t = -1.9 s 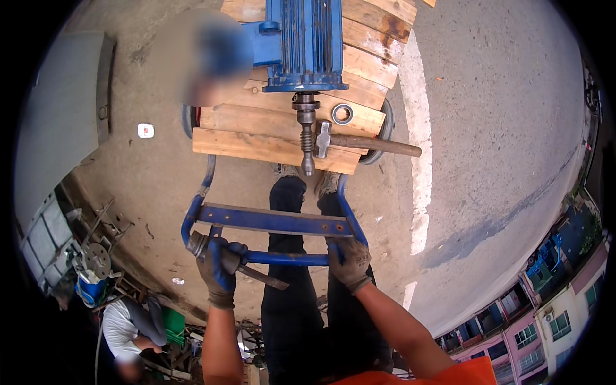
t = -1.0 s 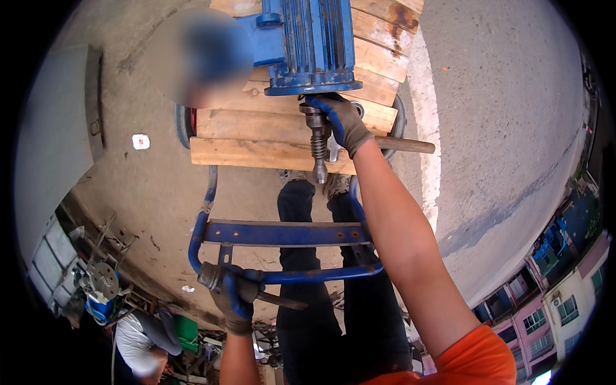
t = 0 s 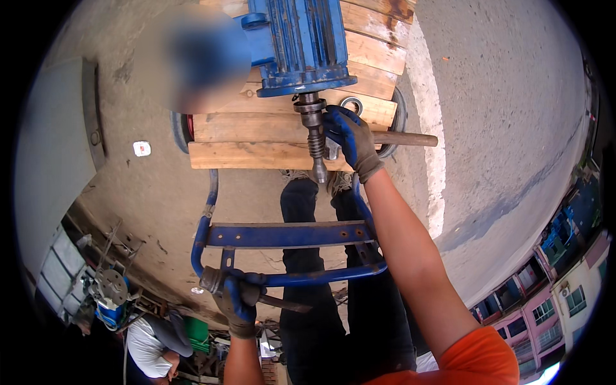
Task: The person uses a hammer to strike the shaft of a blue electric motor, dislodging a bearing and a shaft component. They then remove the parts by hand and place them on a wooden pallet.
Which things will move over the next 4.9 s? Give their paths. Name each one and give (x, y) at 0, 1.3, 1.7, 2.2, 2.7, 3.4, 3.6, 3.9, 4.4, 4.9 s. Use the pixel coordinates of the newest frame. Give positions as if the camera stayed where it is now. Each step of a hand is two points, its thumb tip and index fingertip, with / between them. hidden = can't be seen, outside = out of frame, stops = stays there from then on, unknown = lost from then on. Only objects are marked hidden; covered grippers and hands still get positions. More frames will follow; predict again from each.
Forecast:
sledgehammer with wooden handle: (377, 138) (363, 138) (364, 145) (368, 164) (347, 143) (400, 213) (430, 224) (455, 209) (511, 168) (545, 85)
steel chisel with thick socket grip: (248, 292) (247, 293) (248, 288) (250, 286) (250, 284) (252, 281) (255, 282) (251, 280) (389, 186) (331, 60)
left hand: (226, 277)/(239, 276) (220, 278)/(235, 275) (223, 276)/(237, 272) (237, 269)/(245, 269) (234, 265)/(242, 265) (237, 259)/(243, 258) (238, 260)/(245, 258) (226, 265)/(243, 258) (412, 185)/(372, 163) (349, 25)/(301, 29)
right hand: (336, 112)/(327, 111) (367, 142)/(368, 126) (370, 149)/(371, 141) (385, 171)/(386, 156) (366, 152)/(370, 139) (406, 229)/(412, 216) (428, 241)/(436, 233) (455, 225)/(460, 218) (505, 180)/(504, 173) (552, 112)/(538, 100)

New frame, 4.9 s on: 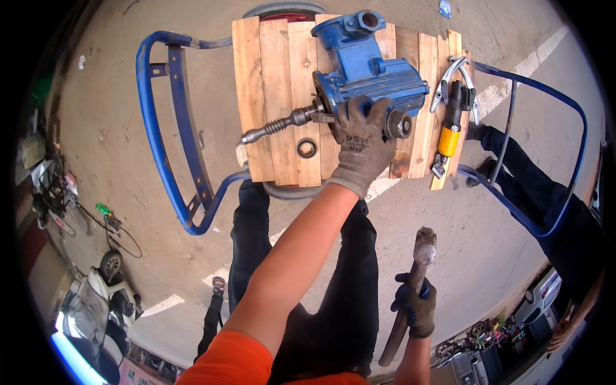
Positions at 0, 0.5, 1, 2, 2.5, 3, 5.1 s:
sledgehammer with wooden handle: (417, 276) (439, 244) (441, 213) (420, 164) (413, 162) hidden hidden
steel chisel with thick socket grip: (364, 121) (350, 109) (349, 109) (346, 111) (346, 110) (344, 109) (352, 112)
left hand: (391, 129)/(384, 100) (377, 114)/(362, 86) (377, 116)/(361, 92) (374, 116)/(360, 91) (376, 114)/(361, 90) (371, 113)/(356, 92) (376, 114)/(362, 94)
right hand: (404, 290)/(402, 279) (428, 259)/(425, 245) (427, 226)/(429, 202) (400, 178)/(408, 169) (393, 176)/(400, 168) unknown

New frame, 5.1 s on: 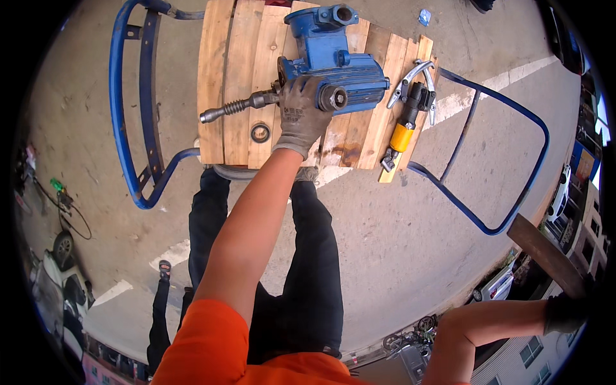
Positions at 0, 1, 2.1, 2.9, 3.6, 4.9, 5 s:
sledgehammer with wooden handle: (556, 265) (384, 205) (376, 171) (549, 251) (385, 178) (348, 138) (348, 138)
steel chisel with thick socket grip: (308, 95) (320, 125) (309, 99) (307, 96) (286, 167) (250, 168) (246, 176)
left hand: (331, 99)/(320, 79) (347, 131)/(347, 112) (334, 105)/(325, 86) (331, 102)/(319, 84) (308, 173)/(307, 158) (238, 124)/(226, 118) (248, 127)/(237, 125)
right hand: (580, 270)/(586, 253) (369, 221)/(374, 215) (355, 188)/(363, 180) (583, 260)/(586, 247) (378, 177)/(374, 177) (268, 167)/(271, 177) (252, 171)/(261, 173)

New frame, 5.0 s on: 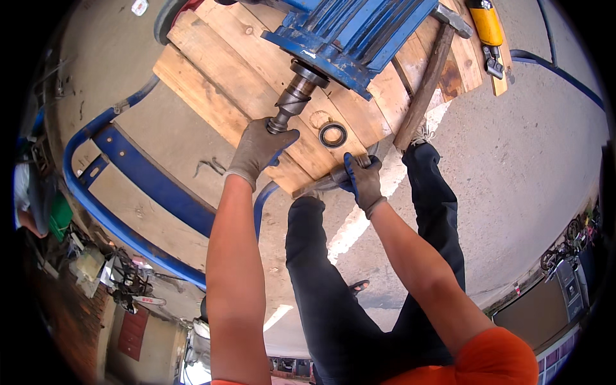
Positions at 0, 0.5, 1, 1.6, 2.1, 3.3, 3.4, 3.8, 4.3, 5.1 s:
steel chisel with thick socket grip: (342, 175) (335, 175) (328, 173) (361, 139) (351, 117) (353, 115) (346, 114) (350, 112) (351, 106) (351, 120)
thin dark ring: (293, 101) (293, 101) (293, 101) (293, 101) (286, 101) (285, 102) (279, 105) (283, 102) (275, 130) (254, 152)
left hand: (298, 132)/(285, 138) (287, 131)/(265, 131) (288, 140)/(277, 140) (290, 140)/(274, 134) (309, 109)/(278, 92) (307, 102)/(280, 88) (302, 105)/(274, 92) (301, 99)/(283, 90) (255, 116)/(255, 107) (275, 152)/(261, 143)
right hand: (344, 167)/(356, 160) (339, 162)/(363, 163) (337, 159)/(353, 154) (374, 122)/(384, 123) (368, 104)/(376, 109) (364, 118)/(366, 103) (362, 117)/(361, 101) (362, 104)/(372, 109) (359, 112)/(387, 104) (359, 131)/(384, 114)

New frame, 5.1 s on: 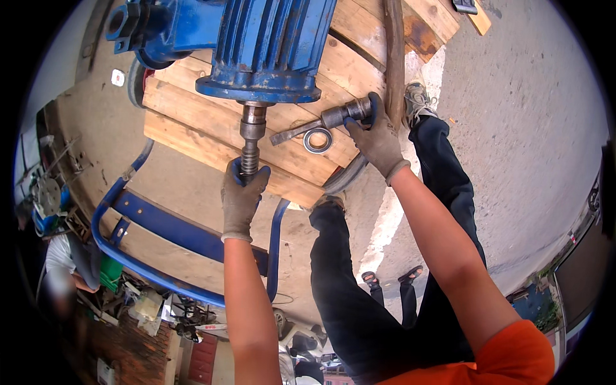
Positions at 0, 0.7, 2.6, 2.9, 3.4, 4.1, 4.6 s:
steel chisel with thick socket grip: (333, 116) (393, 119) outside stops
blue electric motor with worm shaft: (271, 40) (271, 40) (271, 40) (271, 40) (269, 20) (289, 16) (329, 55)
thin dark ring: (246, 176) (304, 180) hidden hidden hidden hidden hidden
left hand: (267, 170)/(255, 164) (319, 170)/(291, 160) (384, 164)/(366, 160) (144, 105)/(164, 93) (147, 5)/(167, 15) (175, 28)/(163, 12) (172, 67)/(184, 85)
right hand: (348, 124)/(372, 97) (406, 131)/(404, 108) (436, 72)/(437, 63) (416, 53)/(396, 59) outside/(320, 4) outside/(321, 10) (382, 41)/(340, 51)

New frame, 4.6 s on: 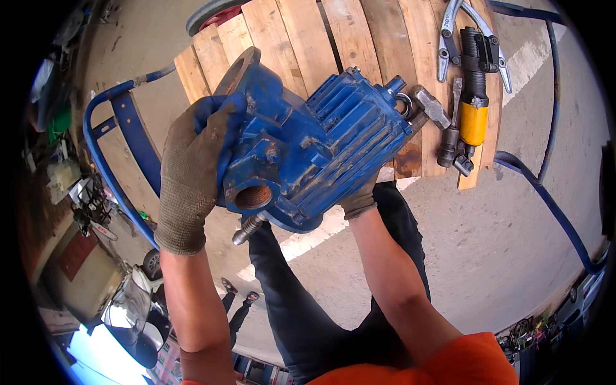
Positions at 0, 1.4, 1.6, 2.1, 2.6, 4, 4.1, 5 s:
blue electric motor with worm shaft: (327, 146) (281, 219) (267, 205) (260, 208) (255, 212) stops
left hand: (233, 113)/(230, 107) (267, 258)/(271, 255) (261, 245)/(265, 242) (260, 241)/(268, 237) (262, 278)/(264, 274) (278, 299)/(282, 292) (279, 298)/(282, 291) (283, 274)/(287, 267)
right hand: (377, 146)/(345, 129) (277, 187)/(283, 193) (251, 182)/(266, 178) (283, 227)/(290, 219) (302, 302)/(307, 296) (319, 304)/(313, 300) (318, 305)/(311, 300) (437, 158)/(459, 152)

